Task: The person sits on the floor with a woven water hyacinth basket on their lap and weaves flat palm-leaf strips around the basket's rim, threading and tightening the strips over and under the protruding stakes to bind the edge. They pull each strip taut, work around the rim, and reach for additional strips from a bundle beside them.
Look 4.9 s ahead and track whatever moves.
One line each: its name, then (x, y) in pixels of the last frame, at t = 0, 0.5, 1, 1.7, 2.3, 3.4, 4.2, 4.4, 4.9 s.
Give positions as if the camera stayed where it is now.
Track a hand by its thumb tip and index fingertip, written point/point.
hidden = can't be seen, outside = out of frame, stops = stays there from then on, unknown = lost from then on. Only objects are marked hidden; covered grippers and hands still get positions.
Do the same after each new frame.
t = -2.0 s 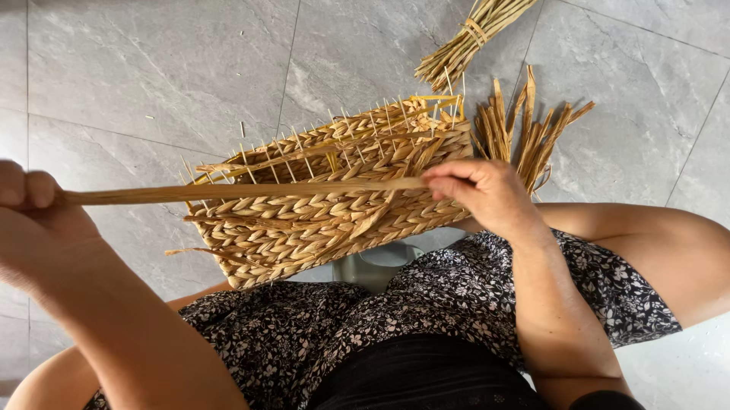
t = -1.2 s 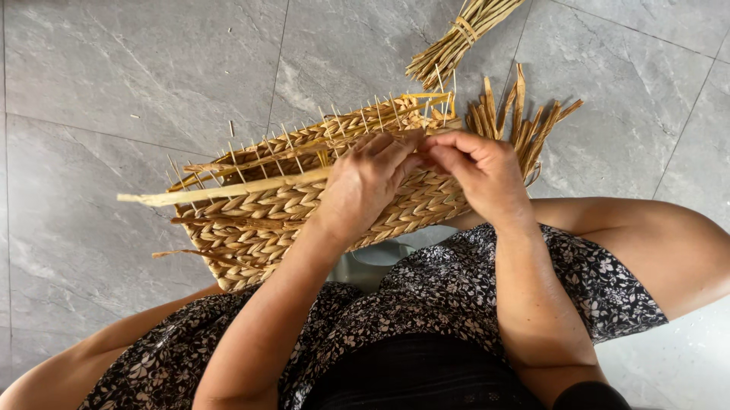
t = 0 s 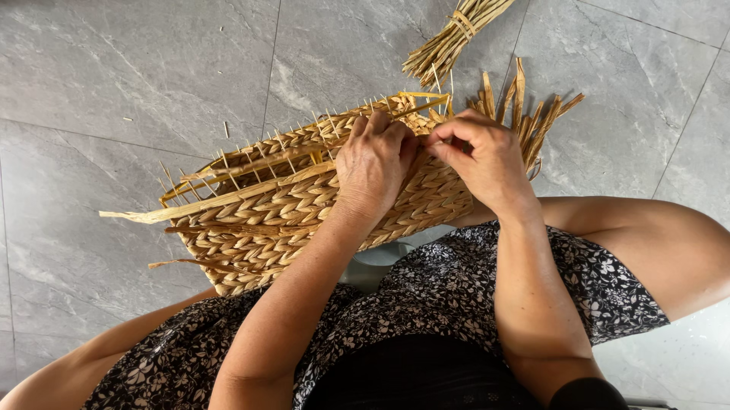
long flat pale leaf strip: (257, 191) (259, 191) (257, 194) (263, 198) (256, 210) (278, 213) (226, 187) (229, 186) (247, 158)
left hand: (413, 139)/(401, 139) (402, 168)/(395, 152) (384, 157)/(385, 141) (391, 130)/(394, 128) (409, 170)/(420, 153) (176, 205)/(135, 174) (348, 133)/(343, 133) (381, 153)/(352, 152) (381, 109)/(379, 107)
right hand: (430, 146)/(431, 138) (425, 110)/(429, 111) (427, 118)/(420, 117) (414, 125)/(406, 115) (405, 131)/(398, 124) (400, 127)/(404, 122) (385, 138)/(382, 131) (388, 133)/(387, 128) (396, 126)/(392, 121)

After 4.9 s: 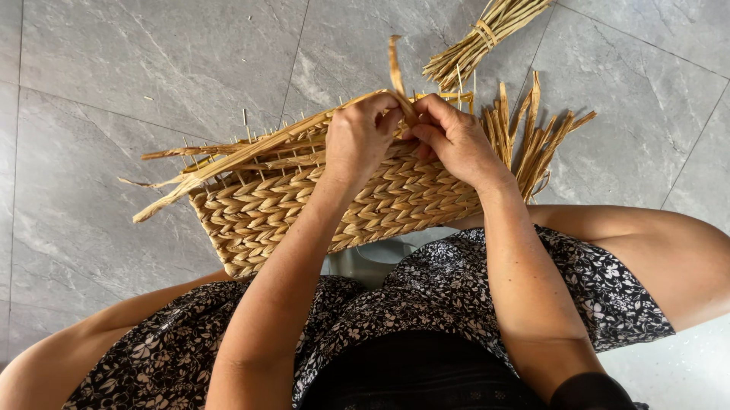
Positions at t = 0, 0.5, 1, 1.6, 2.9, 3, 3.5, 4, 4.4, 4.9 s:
long flat pale leaf strip: (262, 146) (278, 173) (267, 180) (322, 189) (270, 185) (264, 188) (217, 177) (275, 191) stops
left hand: (398, 109)/(396, 106) (407, 173)/(409, 163) (369, 147)/(366, 123) (307, 201)/(294, 205) (365, 166)/(365, 156) (356, 168)/(351, 172) (375, 140)/(347, 139) (397, 141)/(380, 142) (399, 157)/(393, 144) (367, 164)/(392, 140)
right hand: (411, 126)/(408, 121) (409, 128)/(402, 125) (402, 137)/(398, 127) (404, 127)/(415, 122) (424, 110)/(420, 111) (410, 135)/(404, 134) (391, 138)/(395, 134) (404, 129)/(402, 116) (403, 130)/(393, 125) (397, 135)/(387, 129)

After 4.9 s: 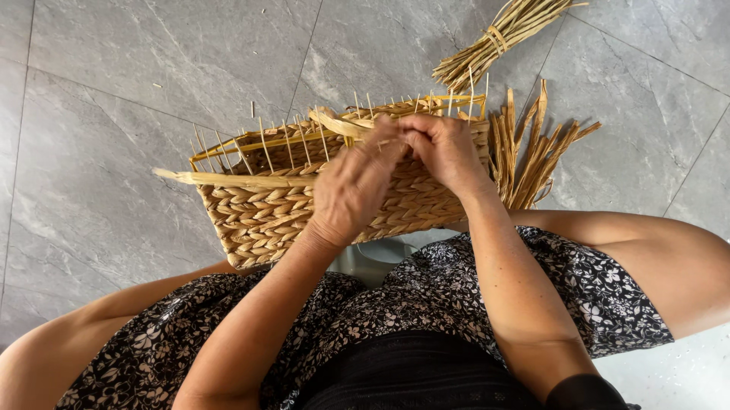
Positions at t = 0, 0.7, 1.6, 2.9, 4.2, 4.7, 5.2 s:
long flat pale leaf strip: (279, 181) (257, 185) (284, 191) (249, 178) (334, 117) (343, 123) (339, 119)
left hand: (373, 163)/(399, 140) (342, 162)/(347, 153) (206, 320)/(209, 257) (356, 157)/(342, 160) (383, 145)/(384, 140) (391, 175)/(386, 165) (388, 173)/(395, 150)
right hand: (404, 136)/(394, 130) (402, 128)/(409, 125) (493, 77)/(484, 78) (387, 157)/(377, 139) (393, 132)/(386, 131) stops

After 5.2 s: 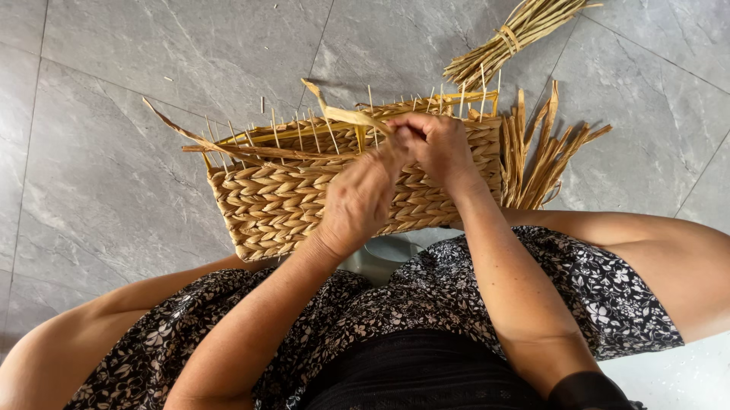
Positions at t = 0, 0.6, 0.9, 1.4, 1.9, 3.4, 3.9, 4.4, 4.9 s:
long flat pale leaf strip: (348, 116) (308, 122) (317, 127) (231, 136) (258, 115) (285, 127) (269, 174) (281, 174) (278, 176)
left hand: (397, 172)/(404, 148) (364, 154)/(360, 148) (366, 183)/(362, 181) (238, 196)/(240, 190) (368, 194)/(364, 171) (363, 163)/(357, 136) (368, 209)/(344, 213) (378, 123)/(381, 116) (388, 161)/(399, 153)

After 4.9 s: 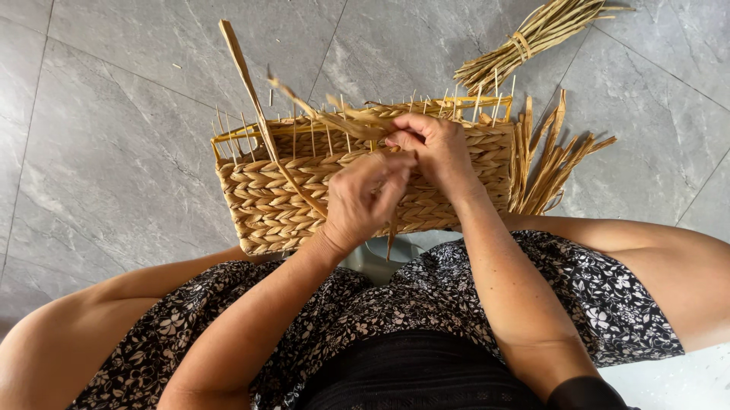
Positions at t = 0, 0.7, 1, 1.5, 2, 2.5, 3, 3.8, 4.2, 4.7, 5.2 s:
long flat pale leaf strip: (282, 171) (279, 157) (273, 143) (267, 150) (321, 131) (316, 77) (323, 79) (385, 85) (427, 72) stops
left hand: (395, 161)/(406, 153) (360, 169)/(366, 160) (292, 183)/(302, 163) (373, 178)/(364, 156) (294, 127)/(283, 119) (358, 159)/(356, 150) (376, 200)/(356, 200) (372, 129)/(379, 124) (361, 123)/(359, 125) (358, 126)/(346, 142) (370, 135)/(346, 127)
right hand: (393, 137)/(388, 129) (393, 133)/(399, 130) (391, 131)/(402, 130) (411, 120)/(407, 118) (373, 141)/(375, 136) (387, 129)/(392, 118) (392, 132)/(390, 120) (392, 147)/(385, 137) (454, 108)/(444, 94) (498, 92)/(494, 80) (445, 103)/(441, 89)

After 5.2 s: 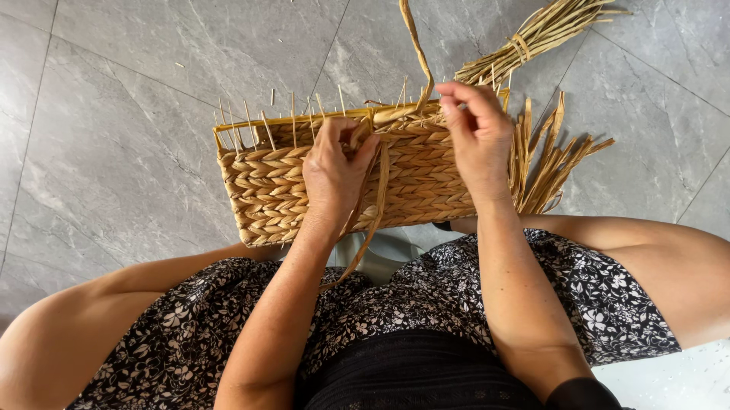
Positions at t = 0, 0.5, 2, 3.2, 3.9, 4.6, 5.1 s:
long flat pale leaf strip: (425, 74) (440, 77) (344, 154) (301, 162) (231, 150) stops
left hand: (371, 135)/(346, 127) (352, 126)/(344, 128) (319, 131)/(323, 135) (261, 139)/(268, 143) (164, 132)/(160, 129) (242, 139)/(236, 128) (255, 176)/(241, 169)
right hand: (445, 103)/(442, 90) (409, 109)/(415, 105) (390, 124)/(384, 116) (504, 81)/(498, 75) (451, 99)/(451, 93) (499, 68)/(501, 56) (500, 73)/(499, 64)

